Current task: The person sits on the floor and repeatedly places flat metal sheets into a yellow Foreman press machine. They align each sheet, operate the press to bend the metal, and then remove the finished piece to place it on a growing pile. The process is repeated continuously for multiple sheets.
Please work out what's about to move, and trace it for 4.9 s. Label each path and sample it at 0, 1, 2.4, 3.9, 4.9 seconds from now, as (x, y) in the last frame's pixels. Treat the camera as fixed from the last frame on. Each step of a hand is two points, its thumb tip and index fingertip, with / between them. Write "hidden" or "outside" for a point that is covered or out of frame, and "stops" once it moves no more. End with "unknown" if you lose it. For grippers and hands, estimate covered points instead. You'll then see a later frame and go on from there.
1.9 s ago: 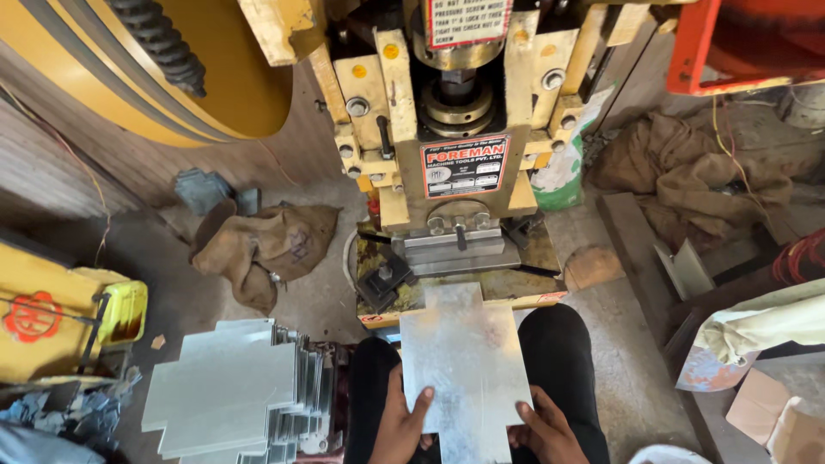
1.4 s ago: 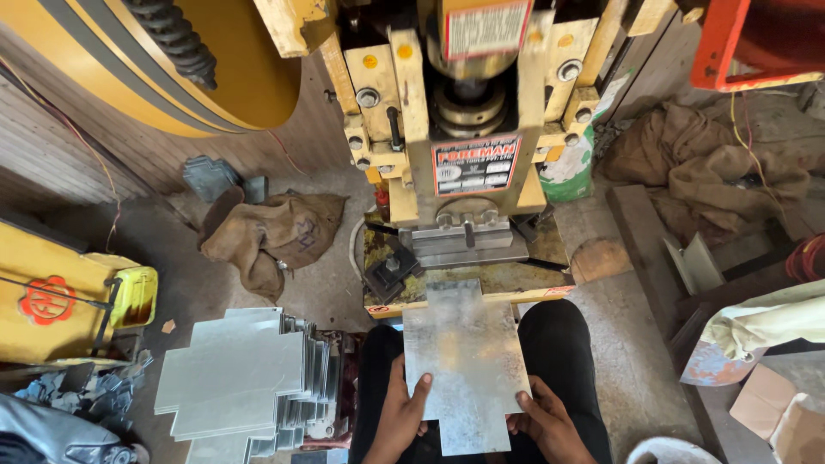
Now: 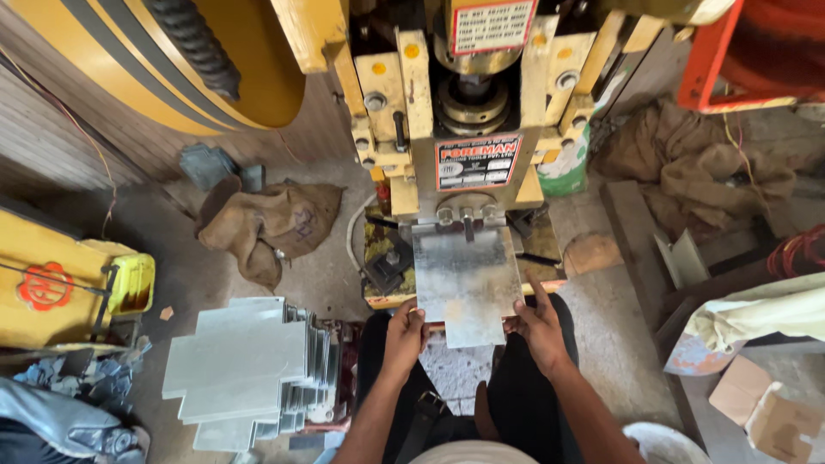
left hand: (422, 309)/(430, 304) (380, 294)/(417, 291) (422, 318)/(428, 305) (429, 303)/(428, 294) (419, 308)/(409, 286)
right hand: (517, 304)/(528, 277) (563, 265)/(520, 267) (513, 306)/(518, 282) (485, 318)/(474, 318) (470, 304)/(463, 309)

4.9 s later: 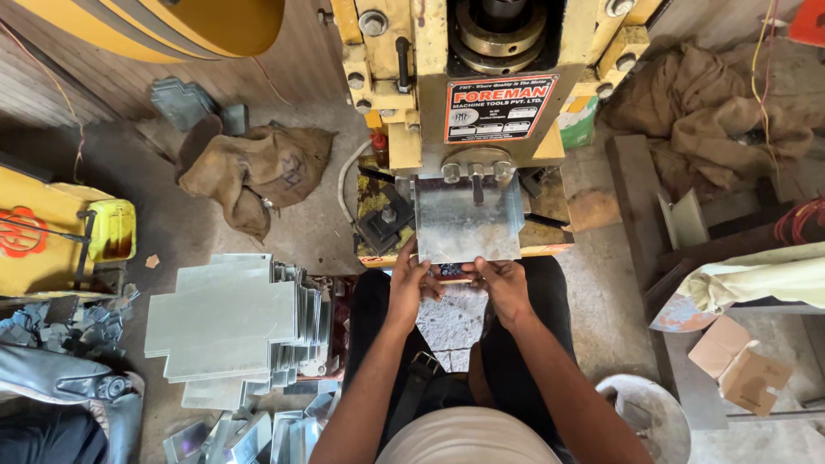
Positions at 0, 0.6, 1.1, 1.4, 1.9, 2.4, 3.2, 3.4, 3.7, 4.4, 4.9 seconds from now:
notched galvanized metal sheet: (468, 223) (471, 214) (505, 269) (486, 233) (473, 206) (482, 192) (521, 291) (483, 282) (366, 336) hidden hidden
notched galvanized metal sheet: (220, 320) (220, 320) (220, 320) (220, 320) (220, 320) (220, 320) (220, 320) (220, 320) (220, 320) (220, 320) (201, 335)
left hand: (424, 263)/(413, 241) (466, 264)/(465, 257) (475, 279)/(479, 294) (392, 235)/(436, 231) (433, 237)/(420, 211) (439, 223)/(414, 204) (479, 301)/(470, 313) (442, 302)/(436, 301) (345, 364)/(353, 360) (258, 295)/(227, 288) (224, 343)/(182, 353)
right hand: (477, 260)/(469, 265) (488, 265)/(481, 265) (574, 240)/(526, 237) (531, 230)/(534, 208) (504, 237)/(524, 203) (504, 225)/(536, 188) (572, 297)/(578, 271) (519, 286)/(532, 258) (404, 331)/(391, 304) (409, 297)/(403, 294) (436, 291)/(431, 290)

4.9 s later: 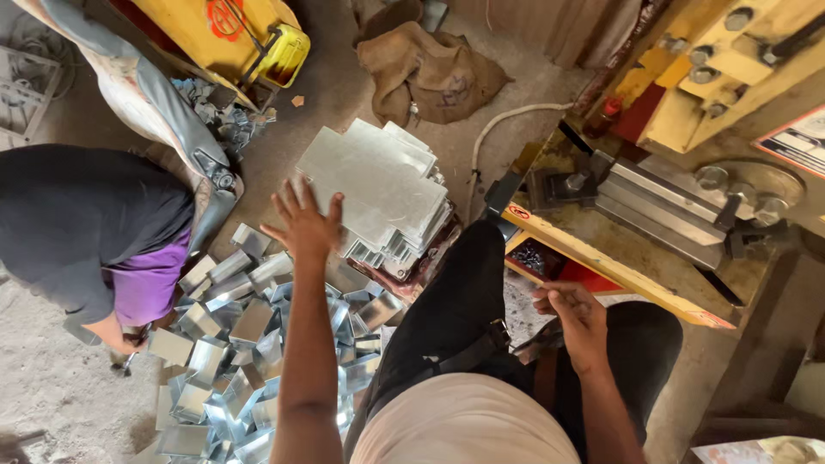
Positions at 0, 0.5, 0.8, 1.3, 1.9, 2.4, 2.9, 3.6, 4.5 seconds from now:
notched galvanized metal sheet: (367, 184) (387, 182) (373, 180) (342, 156) (602, 284) (665, 291) (681, 271) (719, 257) (732, 308)
left hand: (339, 196)/(302, 179) (408, 147)/(373, 107) (372, 147)/(343, 122) (296, 155)/(285, 163) (515, 251)/(517, 247) (555, 286)/(558, 279) (566, 265)/(578, 261) (563, 235)/(582, 257) (571, 293)/(613, 298)
right hand: (553, 294)/(546, 288) (550, 291)/(543, 286) (558, 296)/(549, 290) (582, 312)/(573, 307) (587, 348)/(597, 318) (660, 338)/(661, 315) (682, 328)/(702, 308) (772, 359)/(730, 313) (645, 355)/(638, 339)

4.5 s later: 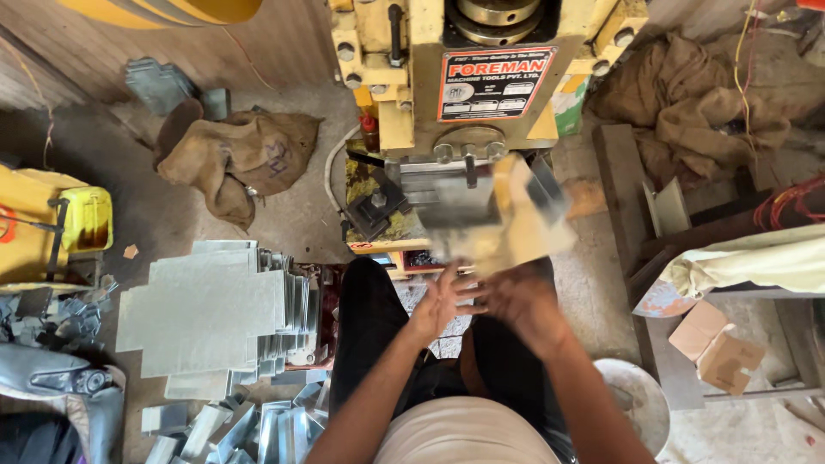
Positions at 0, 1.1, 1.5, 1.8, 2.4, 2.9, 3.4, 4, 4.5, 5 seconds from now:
notched galvanized metal sheet: (500, 226) (459, 221) (460, 218) (472, 203) (474, 210) (466, 203) (469, 194) (488, 250) (472, 266) (478, 265)
left hand: (426, 279)/(464, 256) (415, 260)/(424, 249) (387, 246)/(418, 245) (378, 245)/(415, 238) (438, 246)/(440, 235) (437, 248)/(428, 230) (464, 250)/(459, 244) (432, 249)/(442, 249) (462, 258)/(459, 243) (477, 315)/(462, 261)
right hand: (506, 284)/(496, 275) (517, 248)/(515, 226) (546, 229)/(513, 220) (563, 210)/(525, 211) (495, 250)/(481, 244) (482, 240)/(475, 241) (493, 240)/(482, 241) (565, 214)/(530, 199) (461, 263)/(485, 225) (462, 266)/(492, 223)

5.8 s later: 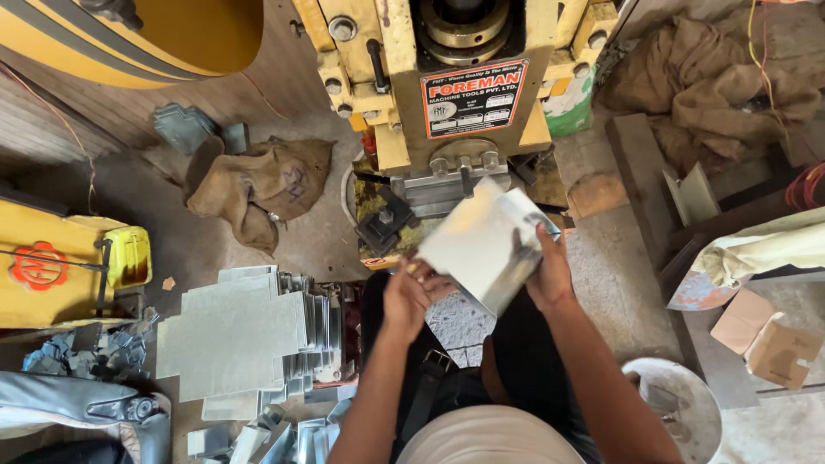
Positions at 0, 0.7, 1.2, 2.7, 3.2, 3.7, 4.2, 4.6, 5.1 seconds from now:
notched galvanized metal sheet: (487, 245) (465, 198) (459, 198) (473, 211) (422, 264) outside hidden hidden hidden
notched galvanized metal sheet: (232, 338) (232, 338) (232, 338) (232, 338) (232, 338) (232, 338) (187, 353) (188, 320) (448, 261)
left hand: (403, 256)/(423, 243) (427, 232)/(412, 206) (424, 236)/(409, 210) (448, 247)/(416, 210) (452, 317)/(452, 311) (357, 298)/(362, 296) (166, 373)/(129, 398) (180, 371)/(148, 378) (405, 271)/(399, 255)
right hand: (539, 228)/(532, 219) (502, 224)/(516, 185) (503, 227)/(513, 199) (503, 231)/(523, 193) (477, 260)/(486, 235) (347, 412)/(340, 408) (452, 312)/(444, 318) (496, 292)/(487, 291) (500, 279)/(498, 257)

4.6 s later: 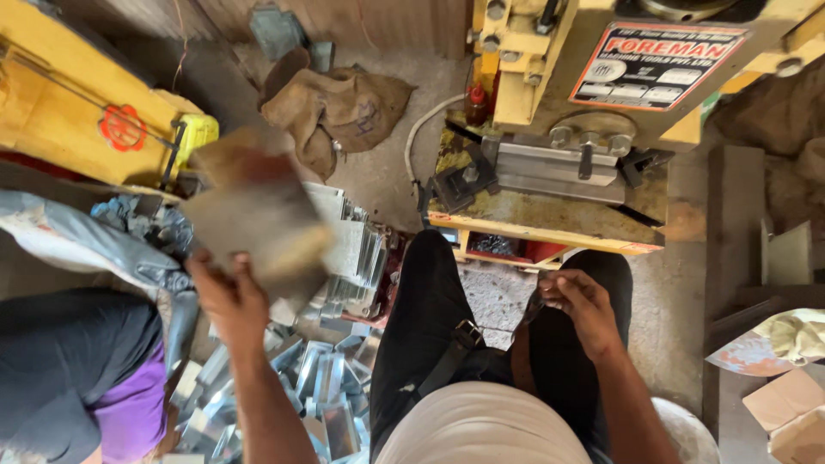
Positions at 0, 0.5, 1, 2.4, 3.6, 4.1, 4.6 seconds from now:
notched galvanized metal sheet: (258, 219) (528, 236) (537, 218) (562, 223) (557, 211) (545, 203) (538, 211)
left hand: (240, 265)/(212, 263) (475, 234)/(472, 216) (476, 237)/(484, 239) (530, 258)/(517, 225) (460, 220)/(496, 229) (463, 226)/(478, 215) (485, 232)/(488, 227)
right hand: (560, 282)/(549, 277) (572, 270)/(573, 247) (589, 243)/(602, 218) (579, 341)/(549, 333) (639, 225)/(601, 212) (602, 204)/(596, 197) (538, 258)/(518, 261)

